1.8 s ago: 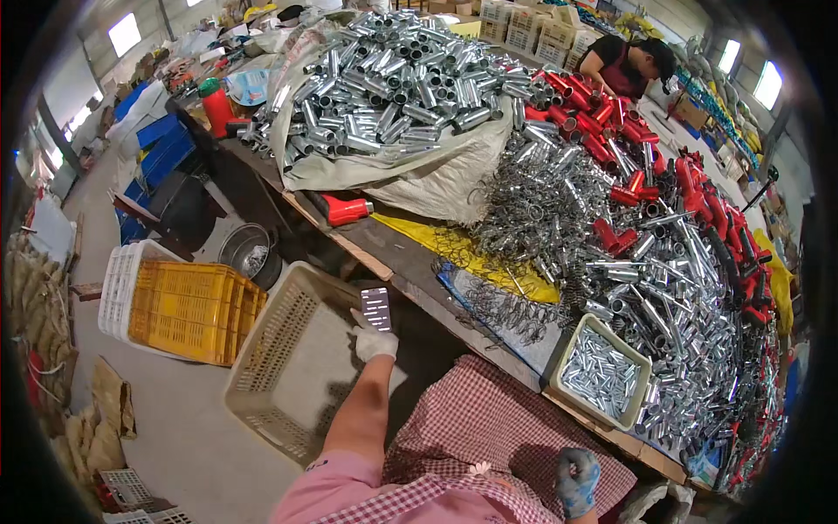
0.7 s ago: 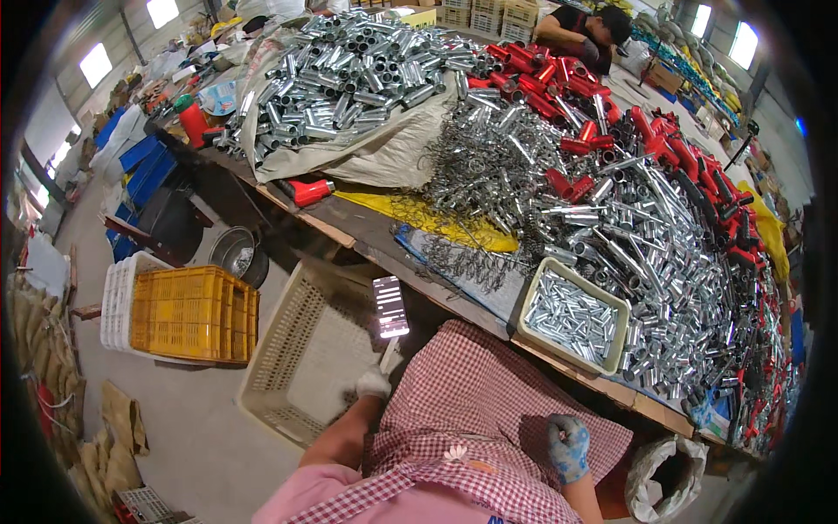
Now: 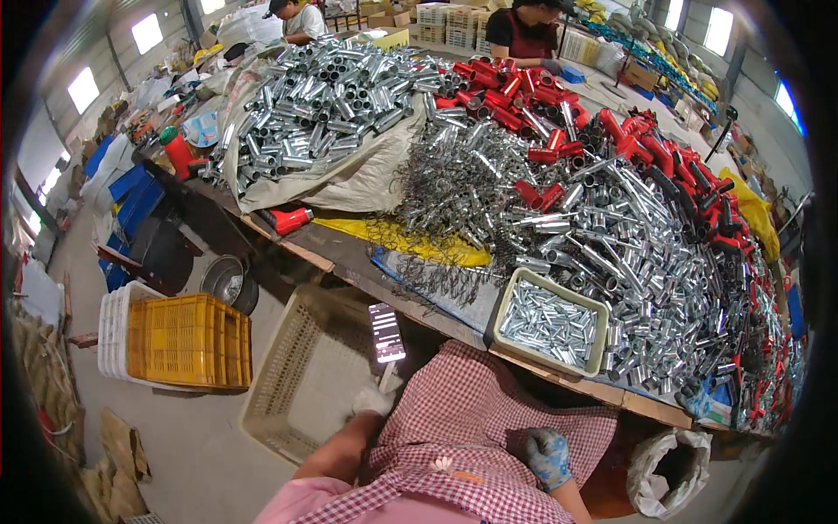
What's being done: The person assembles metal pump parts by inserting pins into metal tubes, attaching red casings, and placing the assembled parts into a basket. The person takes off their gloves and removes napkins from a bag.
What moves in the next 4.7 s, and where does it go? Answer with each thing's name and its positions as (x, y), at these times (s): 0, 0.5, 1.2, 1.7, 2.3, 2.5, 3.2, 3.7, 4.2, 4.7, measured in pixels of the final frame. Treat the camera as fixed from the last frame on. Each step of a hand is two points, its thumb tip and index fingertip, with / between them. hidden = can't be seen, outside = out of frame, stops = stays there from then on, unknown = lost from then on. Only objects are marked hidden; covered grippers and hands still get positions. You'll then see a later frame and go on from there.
left hand: (392, 390)/(376, 385) (394, 332)/(372, 308) (399, 360)/(376, 342) (397, 332)/(378, 309) (396, 331)/(371, 308) (394, 330)/(368, 306) (393, 337)/(364, 314) (398, 348)/(364, 323) (404, 353)/(378, 328) (405, 356)/(383, 328)

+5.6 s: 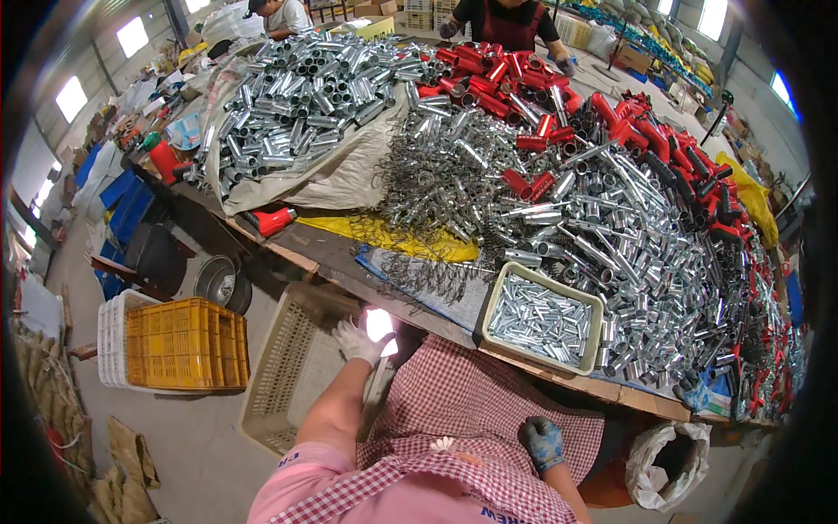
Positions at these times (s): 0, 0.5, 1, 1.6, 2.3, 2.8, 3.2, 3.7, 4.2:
left hand: (393, 335)/(360, 313) (396, 341)/(359, 313) (401, 370)/(375, 342) (398, 360)/(372, 336) (405, 370)/(387, 342) (399, 367)/(372, 342) (398, 362)/(373, 336) (395, 356)/(369, 329) (399, 351)/(372, 326)

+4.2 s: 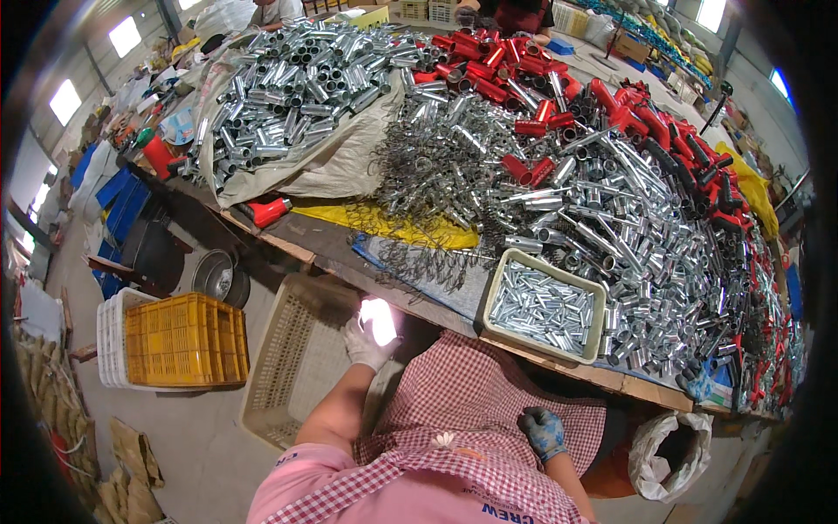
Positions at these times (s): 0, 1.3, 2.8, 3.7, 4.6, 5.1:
left hand: (399, 341)/(371, 316) (403, 345)/(378, 318) (393, 325)/(351, 306) (392, 338)/(370, 304) (391, 346)/(359, 317) (395, 350)/(366, 319)

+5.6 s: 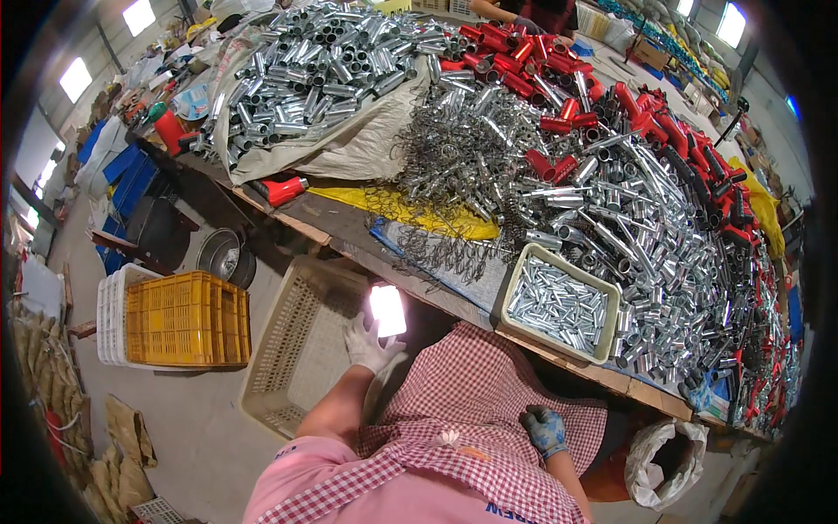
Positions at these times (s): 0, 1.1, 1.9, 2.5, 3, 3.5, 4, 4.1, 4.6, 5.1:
left hand: (401, 345)/(378, 316) (400, 345)/(371, 325) (396, 330)/(366, 294) (398, 325)/(368, 291) (405, 320)/(379, 292) (405, 315)/(386, 286) (391, 331)/(363, 299) (394, 330)/(366, 295) (402, 329)/(379, 287) (405, 325)/(384, 291)

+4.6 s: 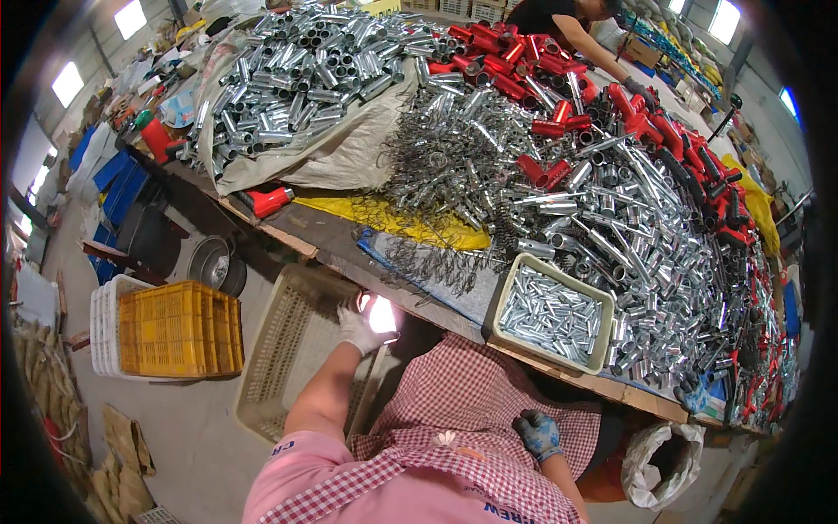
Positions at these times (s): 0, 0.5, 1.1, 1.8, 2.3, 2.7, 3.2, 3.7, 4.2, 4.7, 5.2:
short silver metal sleeve: hidden hidden hidden hidden hidden hidden hidden hidden (613, 249) (639, 327) (601, 359)
left hand: (395, 337)/(371, 295) (399, 333)/(377, 298) (394, 329)/(364, 298) (404, 326)/(379, 296) (395, 330)/(358, 299) (389, 338)/(357, 317) (391, 352)/(364, 328) (376, 315)/(357, 301) (606, 268)/(606, 250) (639, 329)/(643, 320) (552, 214)/(534, 206)
right hand: (518, 423)/(525, 416) (518, 424)/(524, 417) (517, 423)/(525, 416) (517, 423)/(524, 415) (516, 424)/(524, 416) (516, 423)/(523, 415) (516, 423)/(523, 415) (515, 422)/(516, 416) (532, 393)/(525, 375) (631, 359)/(631, 329) (592, 379)/(595, 356)

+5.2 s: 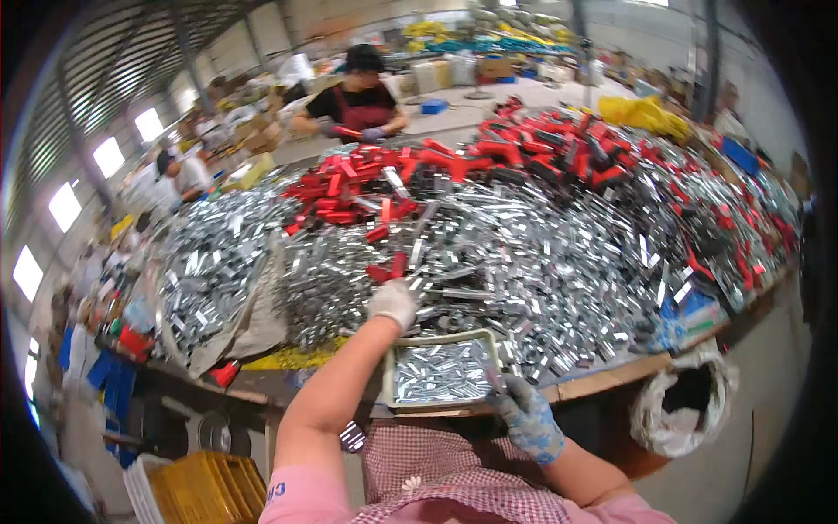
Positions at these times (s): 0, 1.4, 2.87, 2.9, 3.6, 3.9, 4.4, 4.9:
long silver metal tube: hidden hidden (475, 391) (476, 397) (515, 403) (532, 396) (659, 301) (658, 287)
left hand: (414, 291)/(402, 292) (567, 409)/(563, 363) (425, 377)/(422, 376) (437, 391)/(433, 388) (477, 417)/(494, 391) (514, 407)/(526, 384) (531, 395)/(544, 364) (534, 414)/(546, 386)
right hand: (495, 401)/(491, 382) (683, 364)/(674, 348) (503, 403)/(501, 385) (501, 406)/(499, 389) (540, 416)/(537, 397) (530, 413)/(530, 375) (663, 290)/(657, 295) (666, 282)/(661, 280)

